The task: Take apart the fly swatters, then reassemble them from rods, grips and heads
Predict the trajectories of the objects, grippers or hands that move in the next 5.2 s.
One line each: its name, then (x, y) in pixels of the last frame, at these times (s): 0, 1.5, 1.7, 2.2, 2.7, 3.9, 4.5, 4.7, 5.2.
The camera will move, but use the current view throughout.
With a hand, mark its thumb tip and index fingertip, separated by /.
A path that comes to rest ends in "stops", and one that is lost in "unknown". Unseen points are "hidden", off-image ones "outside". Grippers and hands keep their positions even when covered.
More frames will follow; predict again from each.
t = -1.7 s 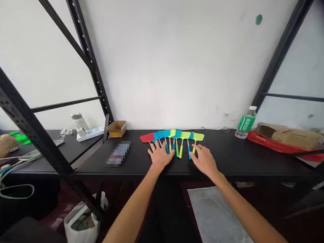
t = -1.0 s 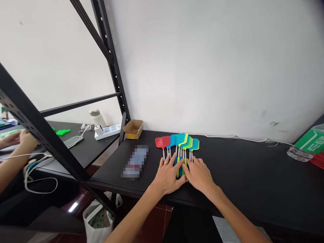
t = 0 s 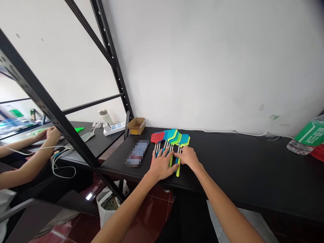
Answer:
bunch of red and blue fly swatters: (161, 140) (153, 146) stops
yellow swatter head: (185, 140) (265, 178) (261, 177) (270, 188) (311, 191) (250, 189) (232, 187) (204, 159) (226, 172)
yellow swatter grip: (178, 169) (223, 212) (225, 218) outside outside (195, 172) stops
metal rod: (181, 151) (229, 184) (229, 186) (238, 205) (253, 225) outside outside outside (269, 230)
left hand: (178, 165)/(174, 152) (221, 201)/(216, 212) (226, 206)/(216, 215) (228, 228)/outside outside (231, 185)/(246, 194) (233, 181)/(221, 184) (205, 153)/(200, 153) (217, 167)/(210, 159)
right hand: (175, 154)/(180, 157) (231, 159)/(224, 167) (230, 160)/(223, 168) (243, 165)/(236, 178) (272, 173)/(263, 181) (242, 192)/(242, 199) (222, 193)/(225, 203) (225, 192)/(227, 206) (261, 181)/(270, 196)

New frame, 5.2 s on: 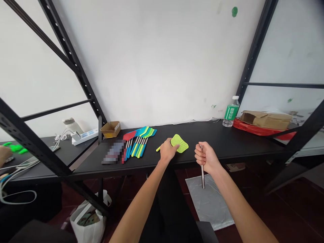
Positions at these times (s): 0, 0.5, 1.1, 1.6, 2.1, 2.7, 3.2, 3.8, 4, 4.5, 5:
yellow swatter head: (179, 143) (191, 144) (188, 146) stops
metal rod: (202, 167) (202, 163) (170, 147) (168, 151) (167, 148) stops
blue swatter head: (153, 132) (153, 132) (153, 132) (153, 132) (152, 134) (186, 127) (204, 124) (198, 122) (188, 127) (159, 142) (130, 152)
blue swatter grip: (143, 151) (143, 151) (143, 151) (143, 151) (155, 154) (177, 158) (194, 170) (152, 146) (153, 145) (149, 148) (149, 148)
metal rod: (146, 141) (146, 141) (146, 141) (146, 141) (147, 142) (181, 146) (198, 150) (201, 157) (198, 161) (183, 184) (172, 152)
left hand: (179, 145)/(175, 141) (183, 142)/(179, 141) (161, 148)/(159, 144) (160, 148)/(157, 145) (145, 151)/(145, 153) (179, 164)/(175, 170) (191, 170)/(197, 189) (152, 150)/(150, 146) (156, 148)/(153, 146) (169, 151)/(177, 156) (137, 155)/(144, 160)
right hand: (198, 143)/(203, 150) (201, 142)/(202, 144) (169, 137)/(170, 133) (169, 139)/(169, 137) (172, 139)/(171, 138) (179, 135)/(177, 138) (198, 135)/(199, 140) (198, 136)/(196, 138) (191, 140)/(190, 143) (168, 158)/(172, 165) (166, 143)/(165, 138)

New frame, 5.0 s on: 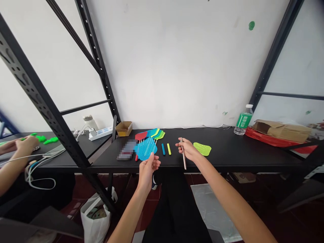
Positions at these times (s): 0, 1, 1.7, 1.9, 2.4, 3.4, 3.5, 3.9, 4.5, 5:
yellow swatter grip: (169, 149) (169, 149) (169, 149) (169, 149) (169, 149) (172, 144) (172, 143) (172, 147) stops
metal rod: (190, 147) (190, 147) (190, 147) (197, 147) (184, 145) (182, 146) (182, 145) (181, 145) (187, 143) (184, 144)
blue swatter head: (146, 149) (180, 146) (204, 146) (208, 146) stops
blue swatter grip: (163, 149) (163, 149) (163, 149) (163, 149) (163, 149) (170, 143) (170, 143) (169, 146) stops
metal rod: (183, 154) (166, 150) (171, 145) (171, 143) (178, 145) (177, 146) (178, 145) (177, 146) (183, 143) (181, 145)
metal rod: (155, 142) (155, 142) (155, 142) (155, 142) (155, 142) (155, 142) (155, 142) (155, 142) (160, 143) (163, 143)
left hand: (154, 153)/(159, 158) (175, 166)/(177, 169) (175, 156)/(176, 155) (176, 152)/(176, 152) (178, 155)/(180, 155) (173, 150)/(173, 148) (173, 150)/(174, 148) (158, 149)/(155, 147) (160, 151)/(160, 149) (163, 150)/(162, 147)
right hand: (179, 144)/(178, 139) (186, 147)/(190, 140) (205, 149)/(206, 146) (198, 151)/(197, 152) (182, 150)/(183, 149) (180, 153)/(180, 149) (180, 152)/(180, 150) (178, 152)/(180, 149) (183, 152)/(183, 148) (181, 152)/(181, 148)

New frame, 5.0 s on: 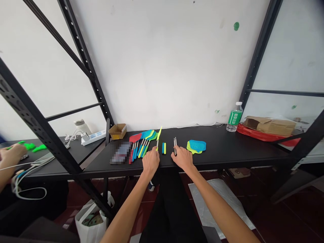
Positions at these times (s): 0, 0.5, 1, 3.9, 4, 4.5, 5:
metal rod: (176, 144) (171, 145) (166, 146) stops
metal rod: (175, 145) (170, 146) (165, 146) stops
yellow swatter head: (159, 133) (177, 124) (195, 128) (191, 144) stops
yellow swatter grip: hidden (171, 149) (190, 155) (159, 147) stops
metal rod: (157, 144) (173, 139) (192, 144) hidden (206, 164) (173, 148) (170, 147)
green swatter head: (154, 136) (154, 136) (154, 136) (154, 136) (154, 136) (152, 136) (168, 131)
green swatter grip: hidden (145, 153) (145, 153) (145, 153) (145, 153) (154, 152) (164, 151)
metal rod: hidden (149, 143) (149, 143) (149, 143) (149, 143) (148, 145) (166, 142)
left hand: (156, 152)/(156, 148) (171, 153)/(171, 146) (191, 157)/(190, 172) (186, 148)/(184, 152) (171, 150)/(170, 152) (148, 152)/(145, 154) (163, 154)/(160, 156)
right hand: (174, 152)/(175, 148) (178, 140)/(174, 142) (191, 133)/(192, 140) unknown

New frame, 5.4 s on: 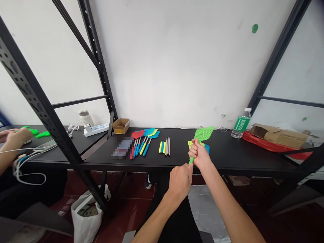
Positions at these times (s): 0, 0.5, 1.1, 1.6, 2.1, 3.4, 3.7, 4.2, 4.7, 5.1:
green swatter head: (204, 134) (201, 128) (207, 124) (217, 134) (203, 133) (200, 145) stops
green swatter grip: (191, 160) (192, 164) (195, 180) (156, 143) (160, 144) (158, 147) stops
metal rod: (195, 148) (196, 149) (201, 156) (211, 163) (210, 169) (218, 167) (211, 163) (181, 156) (171, 148) (171, 148)
blue swatter head: (155, 134) (155, 134) (155, 134) (155, 134) (155, 134) (155, 134) (155, 134) (155, 134) (160, 136) (204, 134)
blue swatter grip: (146, 150) (146, 150) (146, 150) (146, 150) (146, 150) (146, 150) (146, 150) (150, 150) (154, 151) (187, 162)
metal rod: (150, 141) (150, 141) (150, 141) (150, 141) (150, 141) (150, 141) (150, 141) (150, 143) (156, 145) (194, 152)
left hand: (191, 165)/(189, 177) (190, 163)/(191, 180) (190, 186)/(192, 209) (156, 146)/(155, 149) (163, 145)/(163, 146) (200, 147)/(195, 152) (191, 146)/(187, 151) (148, 151)/(146, 151) (154, 154)/(152, 157) (188, 167)/(185, 172)
right hand: (195, 134)/(194, 141) (195, 133)/(195, 139) (207, 131)/(207, 134) (211, 145)/(210, 145) (204, 145)/(204, 150) (214, 144)/(215, 145) (210, 152)/(211, 143) (180, 150)/(179, 143) (175, 145)/(175, 142) (190, 141)/(192, 144)

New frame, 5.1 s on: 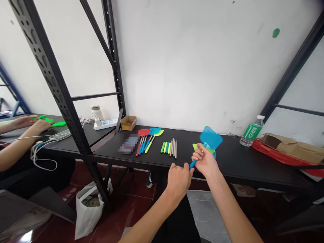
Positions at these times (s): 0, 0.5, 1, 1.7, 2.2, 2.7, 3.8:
blue swatter head: (211, 138) (223, 142) (226, 136) (235, 135) (200, 135) (183, 139) (163, 150)
blue swatter grip: (193, 164) (210, 173) (214, 189) (159, 143) (166, 143) (161, 148) (161, 148)
metal rod: (200, 155) (214, 159) (220, 161) (225, 165) (216, 173) (201, 182) hidden
left hand: (193, 170)/(190, 174) (209, 174)/(208, 192) (210, 193)/(209, 213) (161, 148)/(160, 148) (176, 148)/(176, 146) (193, 151)/(194, 161) (166, 160)/(168, 165)
right hand: (197, 143)/(199, 147) (215, 143)/(214, 149) (228, 144)/(222, 148) (231, 147)/(231, 148) (212, 149)/(209, 152) (193, 155)/(192, 161) unknown

